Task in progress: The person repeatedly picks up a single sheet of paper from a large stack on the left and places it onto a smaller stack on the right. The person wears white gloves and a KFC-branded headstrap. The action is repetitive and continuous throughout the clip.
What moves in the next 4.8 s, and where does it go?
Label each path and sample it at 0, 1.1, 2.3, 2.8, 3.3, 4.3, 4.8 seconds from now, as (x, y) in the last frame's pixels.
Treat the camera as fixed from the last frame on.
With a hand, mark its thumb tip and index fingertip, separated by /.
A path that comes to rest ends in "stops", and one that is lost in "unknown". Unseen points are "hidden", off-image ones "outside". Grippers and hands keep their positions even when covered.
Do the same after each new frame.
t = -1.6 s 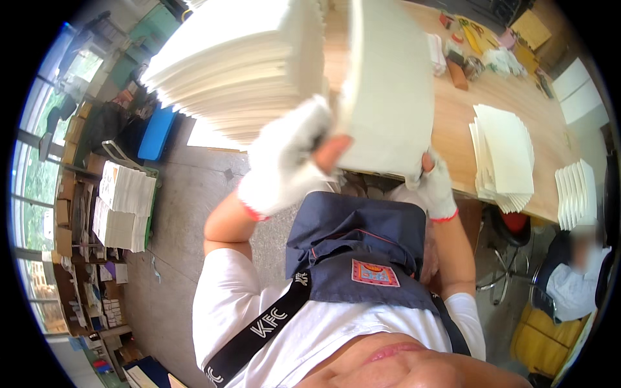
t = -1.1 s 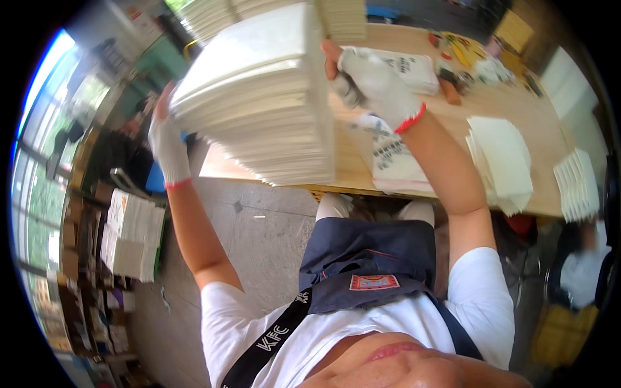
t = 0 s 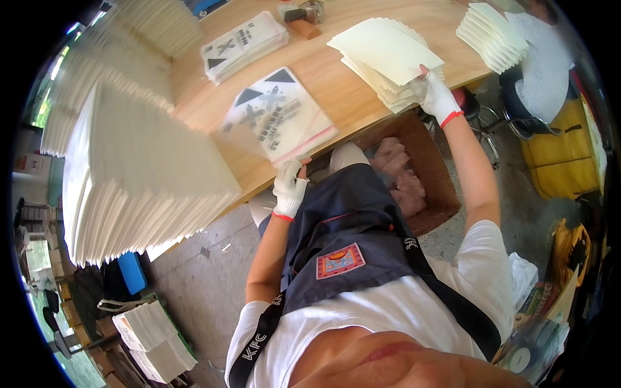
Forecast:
cream paper sheets: (386, 50) (304, 119) (347, 164) (343, 160) (329, 143) (308, 166) (317, 174)
clear printed plastic sleeve: (270, 121) (270, 121) (263, 126) (263, 127) (260, 121) (270, 139) (275, 139)
left hand: (303, 168)/(307, 162) (275, 135)/(274, 132) (287, 154)/(282, 142) (285, 154)/(282, 143) (266, 153)/(271, 139) (308, 167)/(313, 161) (312, 177)/(317, 171)
right hand: (423, 70)/(416, 69) (352, 119)/(356, 106) (393, 143)/(382, 143) (388, 140)/(379, 141) (372, 146)/(370, 141) (350, 187)/(346, 185) (355, 193)/(352, 192)

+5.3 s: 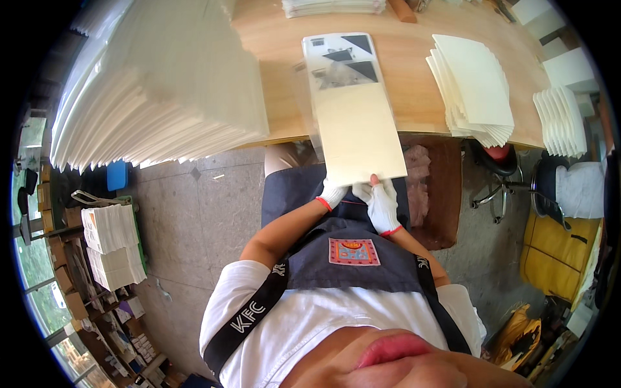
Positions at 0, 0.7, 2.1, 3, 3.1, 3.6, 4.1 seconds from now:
cream paper sheets: (359, 133) (358, 96) (353, 102) (359, 70) (357, 49) (91, 57) (89, 56)
clear printed plastic sleeve: (351, 112) (357, 100) (353, 102) (359, 70) (357, 49) (91, 57) (89, 56)
left hand: (352, 172)/(353, 165) (324, 150)/(329, 148) (319, 139)/(313, 141) (335, 85)/(332, 86) (311, 90)/(306, 86) (53, 135)/(55, 122) (317, 157)/(312, 134)
right hand: (378, 175)/(373, 170) (363, 136)/(357, 121) (385, 137)/(391, 138) (392, 123)/(387, 127) (393, 109)/(387, 116) (146, 32)/(164, 46) (465, 130)/(459, 126)

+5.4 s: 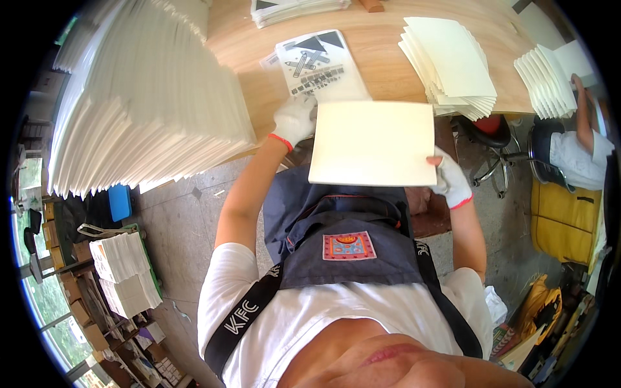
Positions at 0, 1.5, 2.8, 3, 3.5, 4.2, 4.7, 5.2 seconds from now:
cream paper sheets: (374, 143) (352, 137) (325, 104) (321, 103) (319, 110) (48, 126) (79, 76) (79, 76)
clear printed plastic sleeve: (315, 78) (323, 92) (328, 111) (324, 110) (319, 110) (50, 122) (79, 76) (79, 76)
left hand: (317, 115)/(315, 107) (350, 143)/(353, 134) (297, 161)/(296, 157) (308, 155)/(307, 153) (294, 144)/(296, 148) (31, 169)/(34, 149) (176, 190)/(176, 182) (294, 151)/(299, 146)
right hand: (429, 156)/(417, 142) (370, 178)/(367, 175) (426, 178)/(426, 174) (386, 153)/(383, 138) (374, 127)/(373, 137) (132, 22)/(144, 34) (362, 74)/(356, 85) (462, 95)/(453, 97)

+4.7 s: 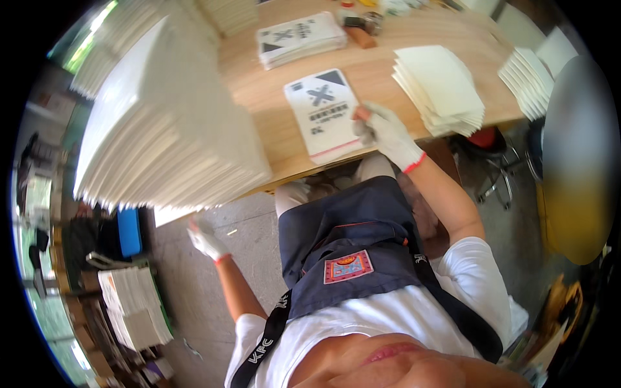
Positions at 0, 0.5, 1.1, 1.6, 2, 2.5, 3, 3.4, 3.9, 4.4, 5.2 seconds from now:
cream paper sheets: (441, 82) (440, 81) (438, 81) (440, 73) (385, 142) (371, 162) (373, 159) (368, 170) (355, 163) (341, 127) (338, 135)
clear printed plastic sleeve: (325, 114) (325, 114) (325, 114) (335, 115) (324, 102) (327, 112) (329, 112) (326, 124) (335, 134) (344, 134) (341, 142)
left hand: (193, 225)/(192, 218) (306, 185)/(310, 180) (314, 189)/(318, 184) (320, 155)/(322, 147) (312, 145)/(315, 135) (307, 144)/(316, 135) (317, 151)/(318, 134) (354, 160)/(345, 150) (352, 181)/(350, 172) (349, 179)/(352, 180) (316, 191)/(317, 191)
right hand: (363, 108)/(359, 118) (452, 115)/(445, 118) (447, 111)/(440, 119) (466, 94)/(459, 93) (437, 152)/(428, 141) (403, 191)/(401, 184) (400, 189)/(397, 184) (392, 202)/(388, 197) (372, 196)/(369, 190) (360, 165)/(357, 172) (435, 183)/(434, 183)

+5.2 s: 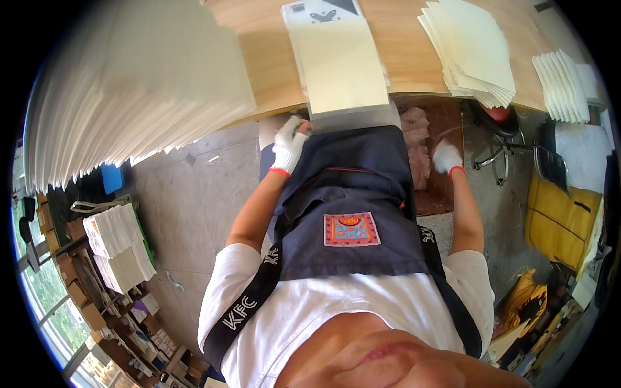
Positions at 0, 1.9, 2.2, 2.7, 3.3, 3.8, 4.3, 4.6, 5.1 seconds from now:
cream paper sheets: (475, 45) (475, 45) (479, 45) (478, 43) (483, 42) (482, 61) (375, 125) (378, 108) (377, 106)
clear printed plastic sleeve: (325, 17) (325, 17) (325, 17) (325, 17) (325, 17) (333, 43) stops
left hand: (307, 125)/(308, 125) (149, 159)/(149, 148) (271, 143)/(276, 137) (299, 127)/(304, 122) (297, 131)/(302, 126) (321, 85)/(325, 77) (307, 74)/(314, 66) (303, 69)/(313, 62) (323, 83)/(307, 68)
right hand: (440, 141)/(438, 140) (365, 18)/(351, 26) (478, 77)/(470, 79) (472, 78)/(463, 73) (472, 75)/(465, 70) (488, 97)/(486, 92) (432, 145)/(424, 131) (413, 151)/(411, 140) (407, 150)/(405, 143)

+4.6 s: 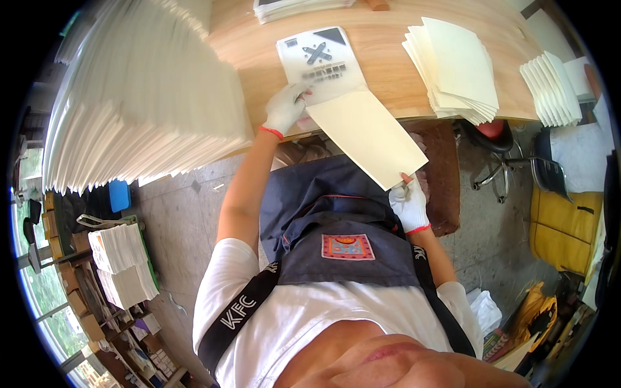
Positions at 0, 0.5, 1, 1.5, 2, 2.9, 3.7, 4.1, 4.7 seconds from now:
cream paper sheets: (367, 136) (364, 134) (342, 112) (328, 92) (326, 102) (319, 104) (92, 71) (72, 83) (72, 83)
clear printed plastic sleeve: (323, 76) (324, 76) (335, 97) (332, 99) (329, 109) (320, 103) (93, 71) (72, 83) (72, 83)
left hand: (297, 102)/(306, 95) (315, 115)/(300, 101) (351, 153)/(353, 145) (311, 150)/(316, 151) (297, 161)/(296, 159) (294, 137)/(291, 140) (53, 173)/(53, 157) (224, 182)/(223, 176) (277, 169)/(281, 165)
right hand: (403, 175)/(401, 165) (395, 175)/(393, 167) (369, 149)/(364, 143) (326, 153)/(328, 145) (437, 180)/(436, 176) (370, 127)/(365, 133) (110, 55)/(122, 66) (424, 94)/(417, 88) (456, 91)/(445, 91)

